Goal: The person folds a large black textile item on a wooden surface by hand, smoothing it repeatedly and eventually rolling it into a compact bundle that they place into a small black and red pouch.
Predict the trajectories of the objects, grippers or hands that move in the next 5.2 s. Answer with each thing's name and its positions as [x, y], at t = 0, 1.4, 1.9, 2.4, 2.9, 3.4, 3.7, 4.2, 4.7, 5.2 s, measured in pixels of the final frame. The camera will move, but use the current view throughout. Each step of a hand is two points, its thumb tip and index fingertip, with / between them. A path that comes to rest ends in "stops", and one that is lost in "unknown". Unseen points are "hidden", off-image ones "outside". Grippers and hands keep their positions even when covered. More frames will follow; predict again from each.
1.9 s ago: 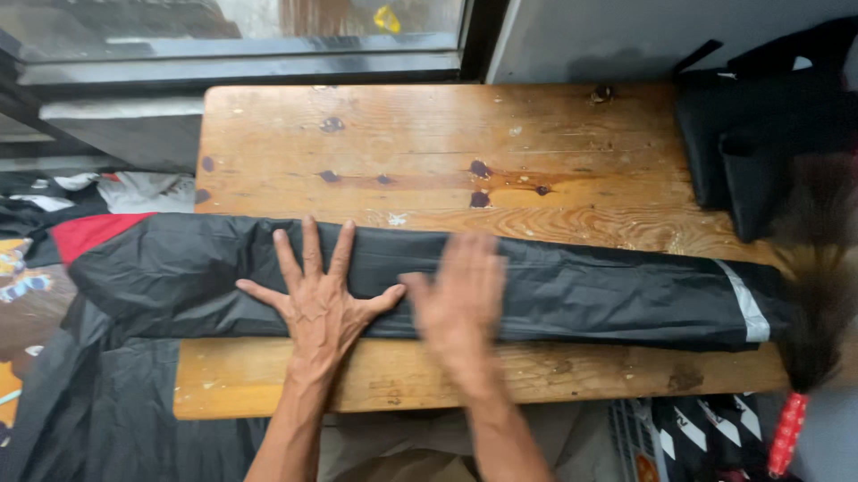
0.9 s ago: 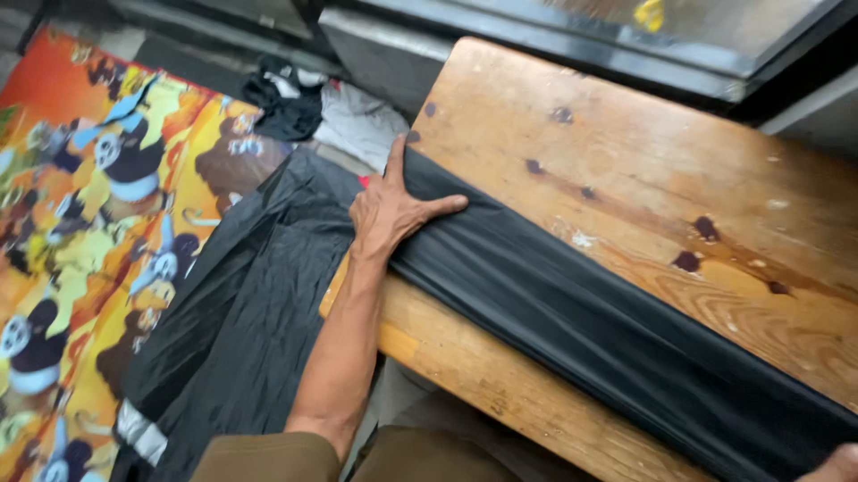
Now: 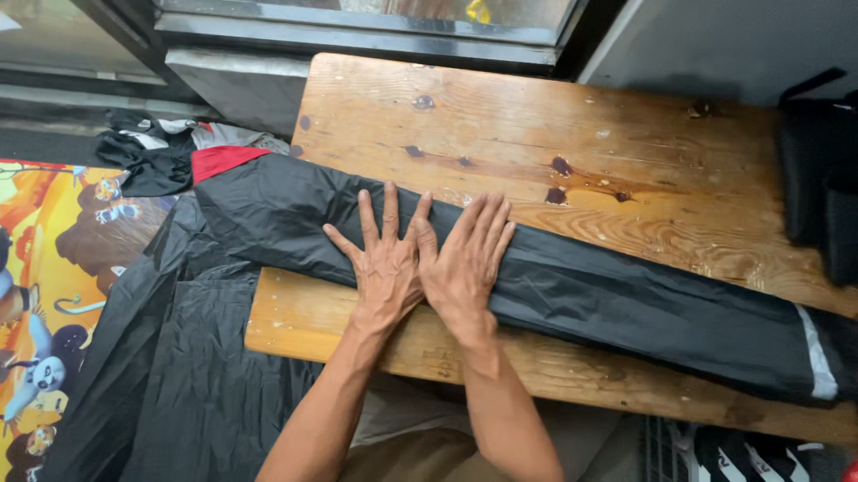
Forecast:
black rain garment with red trim and silver stripe: [509, 274] [508, 272] [506, 275] [503, 273] [499, 272] [471, 311] [476, 301] [467, 299] [464, 297] [457, 300]
left hand: [436, 250]/[428, 200] [360, 206]/[281, 160] [411, 294]/[446, 268] [411, 289]/[439, 283] [393, 278]/[400, 262] [358, 261]/[376, 256] [376, 242]/[378, 238] [375, 240]/[379, 235] [440, 273]/[443, 243] [459, 294]/[461, 245]

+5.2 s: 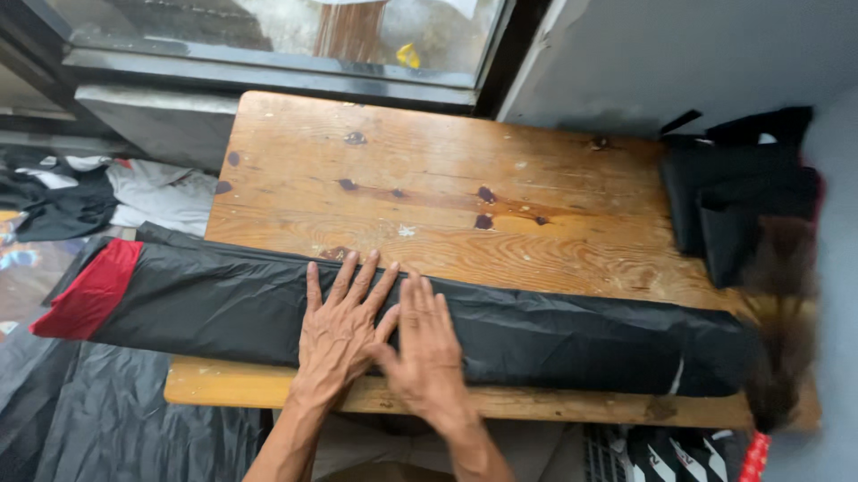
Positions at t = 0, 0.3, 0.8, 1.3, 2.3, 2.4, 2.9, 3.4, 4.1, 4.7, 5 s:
black rain garment with red trim and silver stripe: [395, 325] [414, 325] [396, 322] [404, 321] [413, 322] [414, 323] [389, 319] [409, 313] [406, 318] [409, 311] [405, 298]
left hand: [398, 319]/[398, 270] [401, 313]/[399, 269] [361, 292]/[350, 261] [290, 269]/[222, 222] [372, 323]/[352, 273] [372, 324]/[352, 274] [324, 288]/[267, 251] [309, 274]/[232, 221] [395, 336]/[390, 277] [398, 328]/[394, 275] [404, 312]/[403, 263]
right hand: [370, 354]/[406, 290] [510, 324]/[537, 284] unknown

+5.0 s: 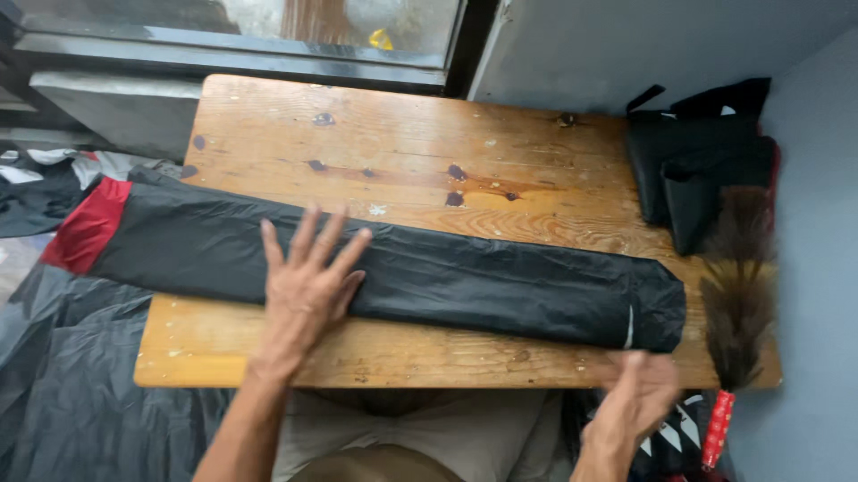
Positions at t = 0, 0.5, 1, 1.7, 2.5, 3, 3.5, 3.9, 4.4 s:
black rain garment with red trim and silver stripe: [375, 272] [404, 268] [436, 294] [365, 226] [345, 274] [371, 237] [411, 245] [432, 266] [443, 270]
left hand: [375, 287]/[371, 238] [405, 343]/[395, 272] [456, 366]/[460, 309] [462, 337]/[464, 326] [243, 302]/[130, 261] [322, 344]/[284, 323] [366, 343]/[407, 315] [402, 349]/[432, 303] [430, 360]/[456, 318]
right hand: [641, 362]/[646, 363] [602, 308]/[592, 295] unknown

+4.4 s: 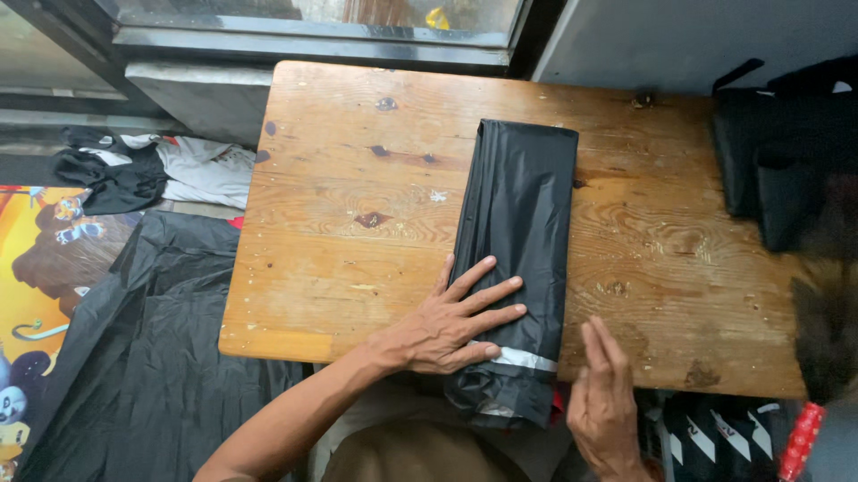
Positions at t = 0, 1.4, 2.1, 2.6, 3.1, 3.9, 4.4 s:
black rain garment with red trim and silver stripe: [512, 268] [512, 261] [496, 252] [491, 251] [492, 248] [498, 255] [505, 302]
left hand: [498, 359]/[524, 318] [492, 318]/[473, 307] [479, 286]/[487, 287] [514, 287]/[532, 238] [520, 269]/[548, 240] [502, 296]/[507, 293] [479, 324]/[477, 311]
right hand: [587, 378]/[585, 336] [525, 330]/[549, 337] [486, 361]/[483, 321] [487, 355]/[468, 322] [505, 344]/[480, 317] [495, 353]/[485, 314] [510, 330]/[492, 299]

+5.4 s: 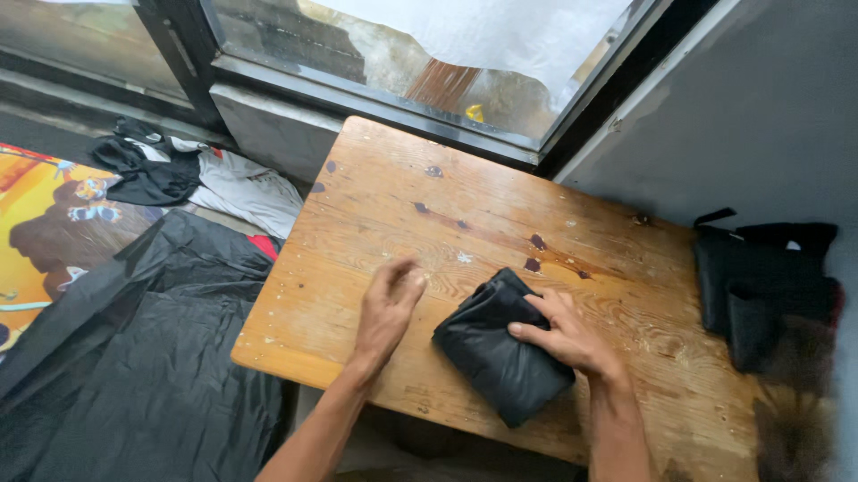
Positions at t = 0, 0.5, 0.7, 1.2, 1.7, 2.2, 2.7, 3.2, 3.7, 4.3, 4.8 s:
black rain garment with red trim and silver stripe: [504, 345] [489, 358] [489, 367] [526, 331] [493, 339] [485, 356] [496, 348] [494, 336] stops
left hand: [434, 296]/[429, 278] [477, 352]/[459, 315] [481, 355]/[464, 323] [518, 365]/[482, 303] [496, 321]/[522, 321] [486, 401]/[513, 358] [494, 401]/[496, 383] [500, 376]/[519, 319] [507, 385]/[510, 358] [486, 363]/[514, 349] [523, 399]/[555, 390]
right hand: [507, 337]/[518, 313] [567, 355]/[568, 313] [551, 352]/[548, 322] [532, 369]/[570, 330] [484, 434]/[471, 423] [490, 464]/[516, 397] [511, 421]/[509, 409] [477, 379]/[497, 359] [497, 371]/[534, 353] [447, 453]/[498, 374] [454, 436]/[493, 385]

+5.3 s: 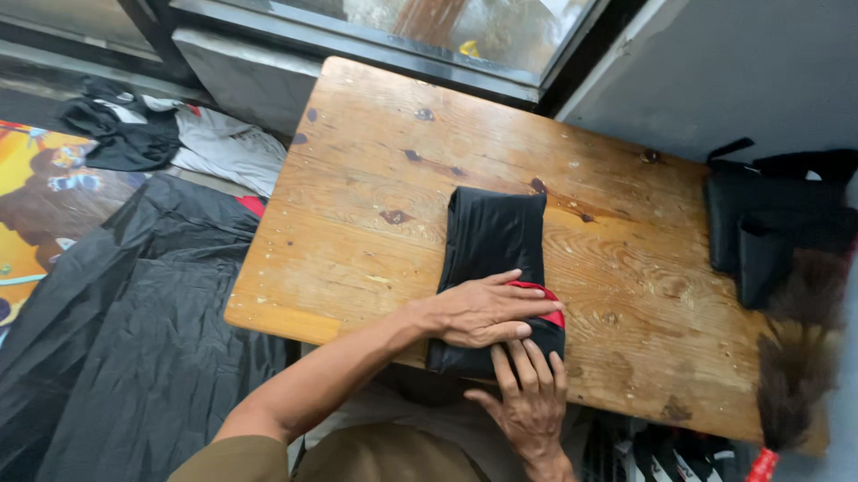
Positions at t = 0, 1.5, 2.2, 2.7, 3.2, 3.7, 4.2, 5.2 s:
black rain garment with red trim and silver stripe: [496, 285] [503, 293] [491, 276] [490, 299] [495, 307] [489, 313] [481, 334] [521, 300]
left hand: [526, 340]/[555, 318] [470, 253]/[486, 279] [442, 276]/[410, 230] [459, 320]/[463, 270] [488, 329]/[471, 267] [490, 349]/[467, 256] [486, 314]/[473, 242] [541, 314]/[541, 302]
right hand: [470, 394]/[499, 357] [526, 321]/[513, 286] [511, 300]/[515, 275] [502, 333]/[551, 312] [560, 323]/[526, 291] [540, 344]/[532, 311] [486, 347]/[508, 310] [557, 331]/[549, 278]

